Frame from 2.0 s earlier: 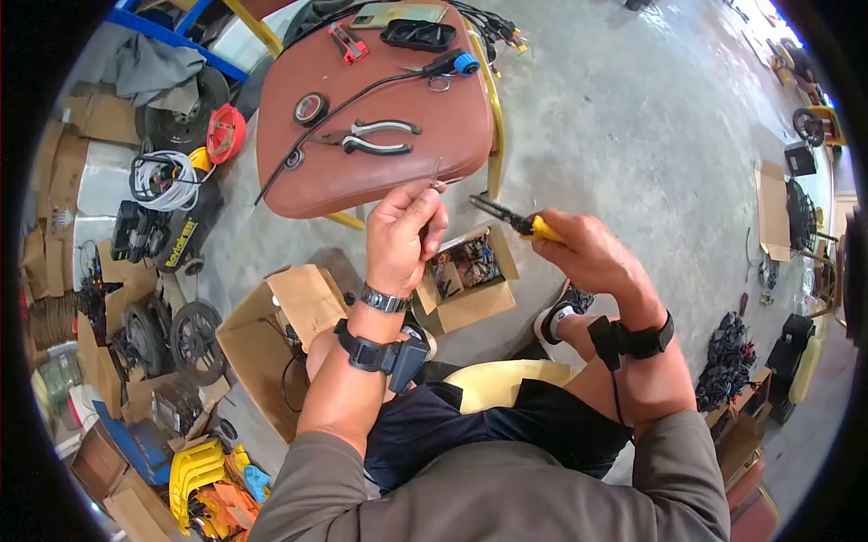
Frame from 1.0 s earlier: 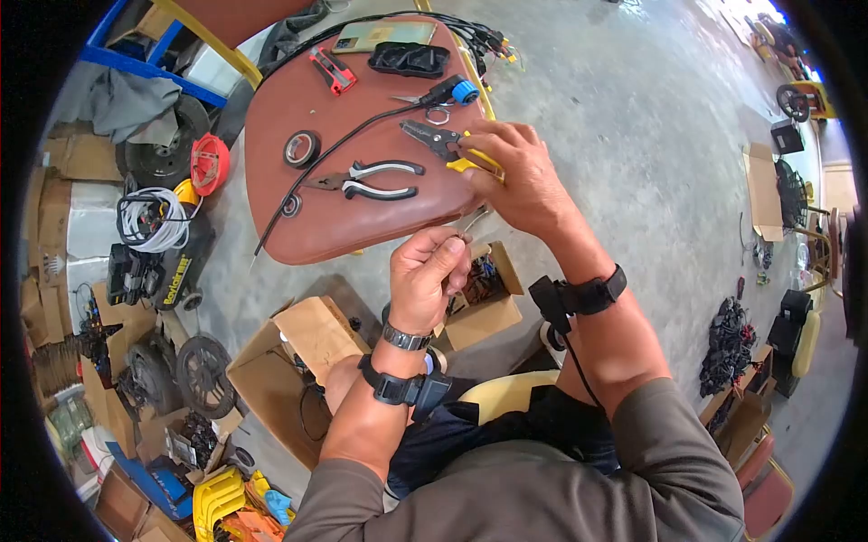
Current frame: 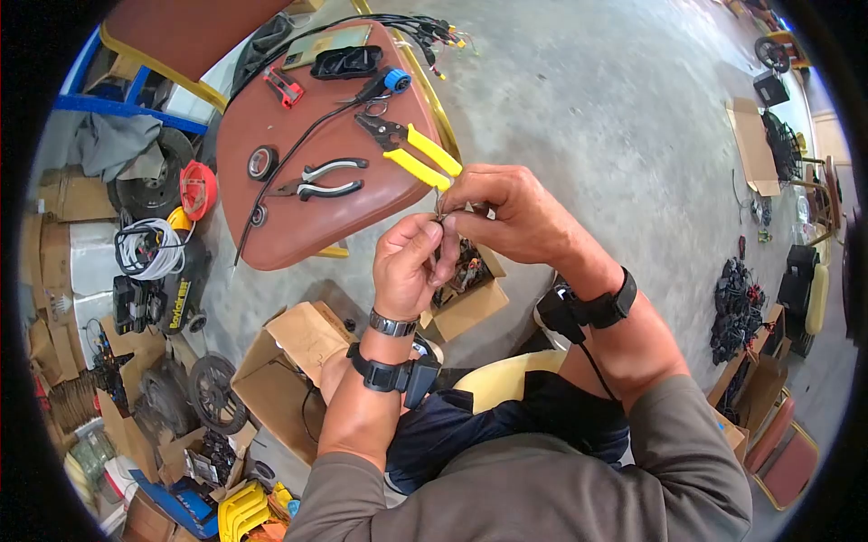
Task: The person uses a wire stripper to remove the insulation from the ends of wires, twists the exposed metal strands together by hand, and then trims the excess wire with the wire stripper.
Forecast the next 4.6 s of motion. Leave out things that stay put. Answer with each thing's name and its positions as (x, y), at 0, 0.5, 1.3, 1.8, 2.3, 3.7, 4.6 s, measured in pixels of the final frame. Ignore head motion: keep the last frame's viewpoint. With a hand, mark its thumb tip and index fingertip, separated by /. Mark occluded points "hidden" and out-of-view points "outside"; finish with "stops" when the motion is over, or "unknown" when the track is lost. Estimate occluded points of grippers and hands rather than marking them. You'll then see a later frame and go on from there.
black cable with stripped wire ends: (438, 220) (437, 225) (446, 225) (446, 222) (459, 220) (455, 226) (464, 238)
left hand: (428, 225)/(445, 226) (434, 232)/(444, 225) (451, 234)/(449, 225) (452, 227)/(448, 221) (462, 230)/(464, 218) (462, 234)/(454, 223) (474, 247)/(468, 243)
right hand: (460, 222)/(452, 211) (470, 208)/(472, 201) (468, 212)/(461, 203) (473, 221)/(472, 214) (478, 212)/(476, 208) (495, 202)/(488, 192) (482, 214)/(474, 205)

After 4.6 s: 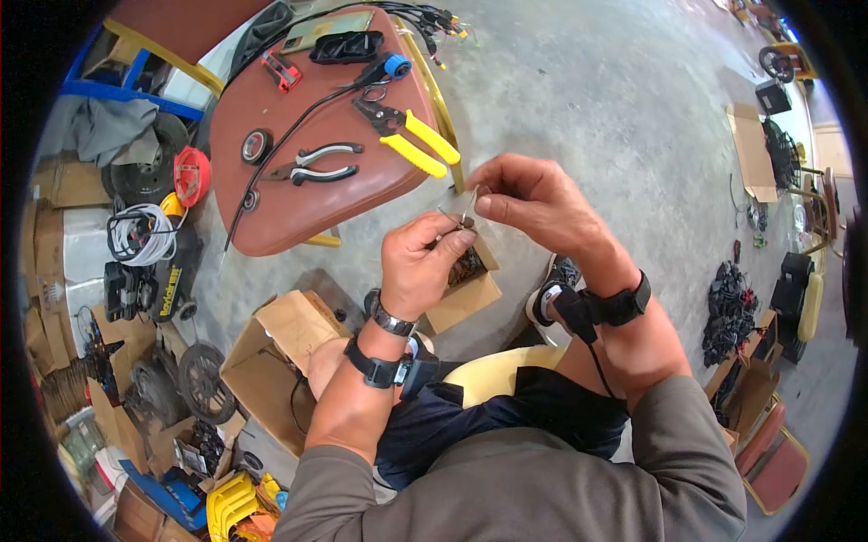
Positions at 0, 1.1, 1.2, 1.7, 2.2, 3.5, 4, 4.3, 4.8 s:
black cable with stripped wire ends: (460, 226) (474, 237) (472, 231) (473, 230) (461, 222) (450, 211) (456, 213) (454, 210) (418, 207)
left hand: (469, 237)/(464, 232) (482, 247)/(484, 240) (480, 248)/(481, 240) (478, 242)/(481, 239) (466, 233)/(472, 233) (455, 217)/(455, 203) (461, 224)/(459, 210) (455, 222)/(452, 212) (424, 213)/(423, 205)
right hand: (479, 202)/(471, 193) (474, 215)/(483, 219) (470, 210)/(477, 214) (472, 194)/(478, 201) (470, 175)/(460, 185) (472, 218)/(463, 204) (476, 209)/(479, 204) (481, 202)/(488, 196) (451, 232)/(445, 213)

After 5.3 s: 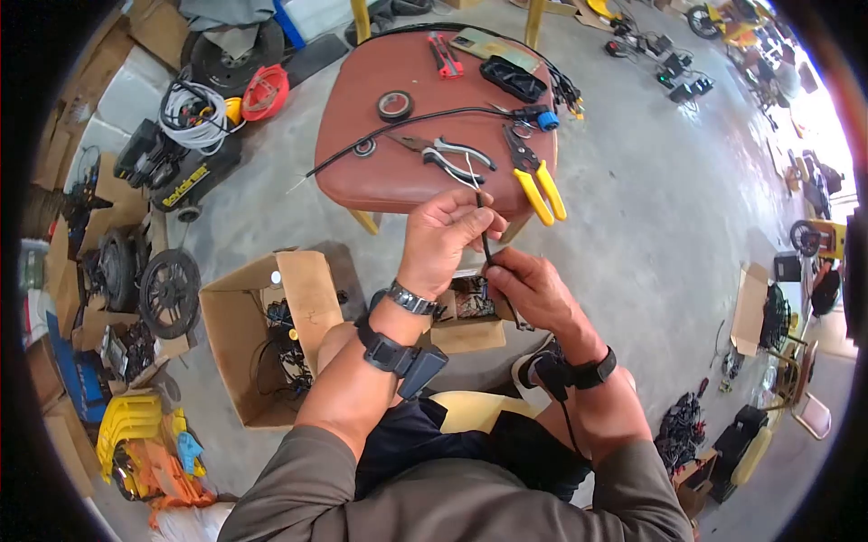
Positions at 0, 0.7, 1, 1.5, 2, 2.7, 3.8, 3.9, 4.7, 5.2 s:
black cable with stripped wire ends: (487, 251) (497, 254) (491, 249) (487, 243) (478, 260) (478, 265) (463, 262) (460, 261) (438, 275) (424, 269)
left hand: (488, 212)/(490, 201) (483, 209)/(480, 201) (460, 196)/(454, 187) (431, 180)/(431, 177) (423, 180)/(448, 177) (394, 171)/(414, 169) (380, 173)/(404, 175) (378, 171)/(404, 175) (357, 175)/(389, 170) (374, 175)/(403, 182)
right hand: (493, 272)/(490, 276) (514, 282)/(494, 290) (521, 284)/(507, 297) (521, 282)/(514, 290) (510, 294)/(505, 296) (541, 277)/(526, 285) (522, 310)/(522, 308) (519, 309)/(524, 309) (492, 328)/(506, 326) (494, 319)/(502, 312)

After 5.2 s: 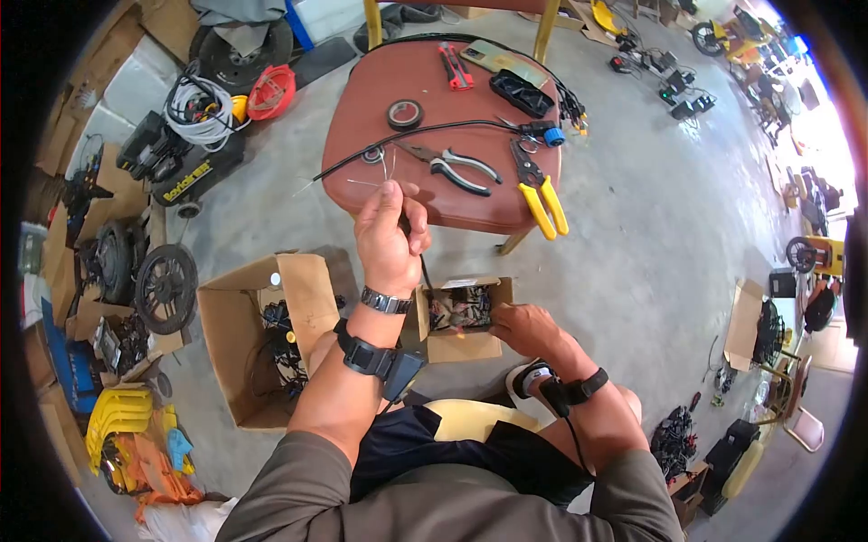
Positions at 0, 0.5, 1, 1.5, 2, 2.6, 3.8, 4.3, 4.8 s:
black cable with stripped wire ends: (427, 278) (429, 291) (420, 187) (462, 212) (520, 264) (515, 292) (562, 272) (562, 262) (566, 269)
black cable with blue connector: (431, 127) (431, 127) (433, 139) (654, 98) (573, 287) (538, 304) (600, 280) (601, 281) (596, 292)
left hand: (384, 183)/(412, 191) (420, 191)/(435, 195) (431, 195)/(437, 199) (473, 221)/(477, 225) (534, 275)/(529, 270) (555, 293)/(551, 281) (571, 284)/(574, 284) (570, 264)/(579, 264) (576, 277)/(580, 264)
right hand: (493, 329)/(501, 323) (516, 244)/(513, 233) (452, 132)/(446, 120) (651, 147)/(645, 140) (592, 312)/(587, 316) (562, 325)/(567, 332) (621, 286)/(608, 284) (620, 286)/(606, 284) (615, 296)/(607, 292)

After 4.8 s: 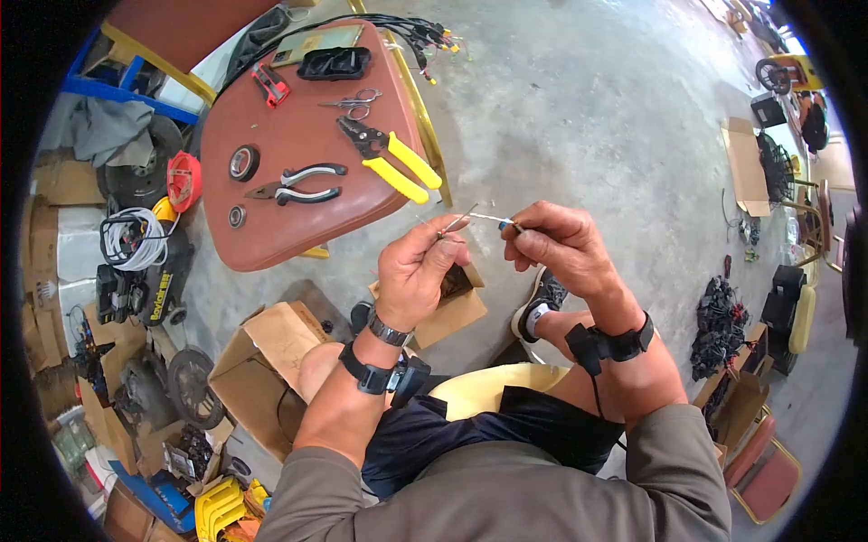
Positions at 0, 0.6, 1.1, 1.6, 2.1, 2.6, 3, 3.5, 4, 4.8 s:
black cable with stripped wire ends: (441, 236) (442, 247) (439, 251) (440, 256) (444, 259) (452, 262) (450, 256) (461, 257) (456, 272) (467, 267)
black cable with blue connector: (518, 229) (512, 248) (508, 252) (507, 256) (490, 257) (496, 259) (493, 257) (492, 261) (495, 268) (497, 277)
left hand: (453, 241)/(461, 218) (459, 250)/(457, 235) (463, 249)/(455, 237) (469, 253)/(460, 245) (471, 256)/(464, 250) (464, 273)/(472, 247) (453, 262)/(464, 237) (461, 266)/(469, 262) (481, 275)/(476, 263) (478, 268)/(478, 267)
right hand: (519, 239)/(508, 237) (500, 259)/(494, 249) (494, 263)/(491, 253) (495, 267)/(492, 257) (496, 251)/(487, 267) (501, 253)/(487, 263) (500, 257)/(493, 268) (499, 265)/(498, 277) (498, 274)/(503, 271) (496, 268)/(490, 267)

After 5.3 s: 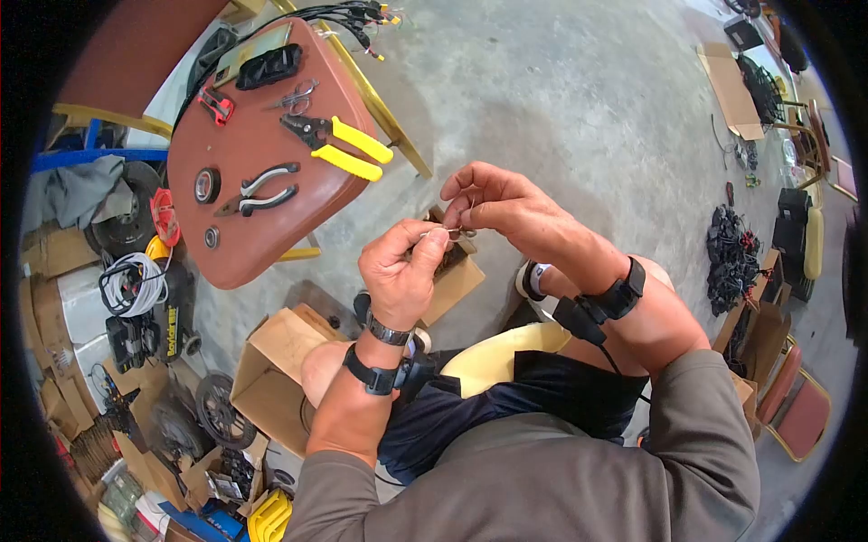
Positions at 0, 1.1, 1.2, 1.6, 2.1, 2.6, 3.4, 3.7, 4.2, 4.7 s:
black cable with stripped wire ends: (434, 236) (435, 232) (435, 231) (440, 224) (438, 222) (438, 228) (442, 233) (449, 225) (425, 234) (416, 254)
black cable with blue connector: (468, 232) hidden hidden (515, 272) (515, 272) (515, 272) (515, 272) (515, 272) (515, 272) (511, 283)
left hand: (438, 233)/(443, 233) (444, 233)/(449, 232) (444, 234)/(447, 232) (439, 229)/(445, 228) (415, 215)/(423, 211) (431, 221)/(424, 193) (463, 256)/(420, 179) (444, 245)/(435, 197) (421, 247)/(430, 236) (407, 264)/(418, 252)
right hand: (465, 219)/(447, 202) (457, 235)/(444, 222) (454, 234)/(444, 222) (453, 221)/(449, 220) (453, 214)/(453, 214) (452, 222)/(447, 219) (455, 212)/(454, 214) (459, 201)/(457, 203) (510, 272)/(499, 269) (539, 307)/(532, 308)

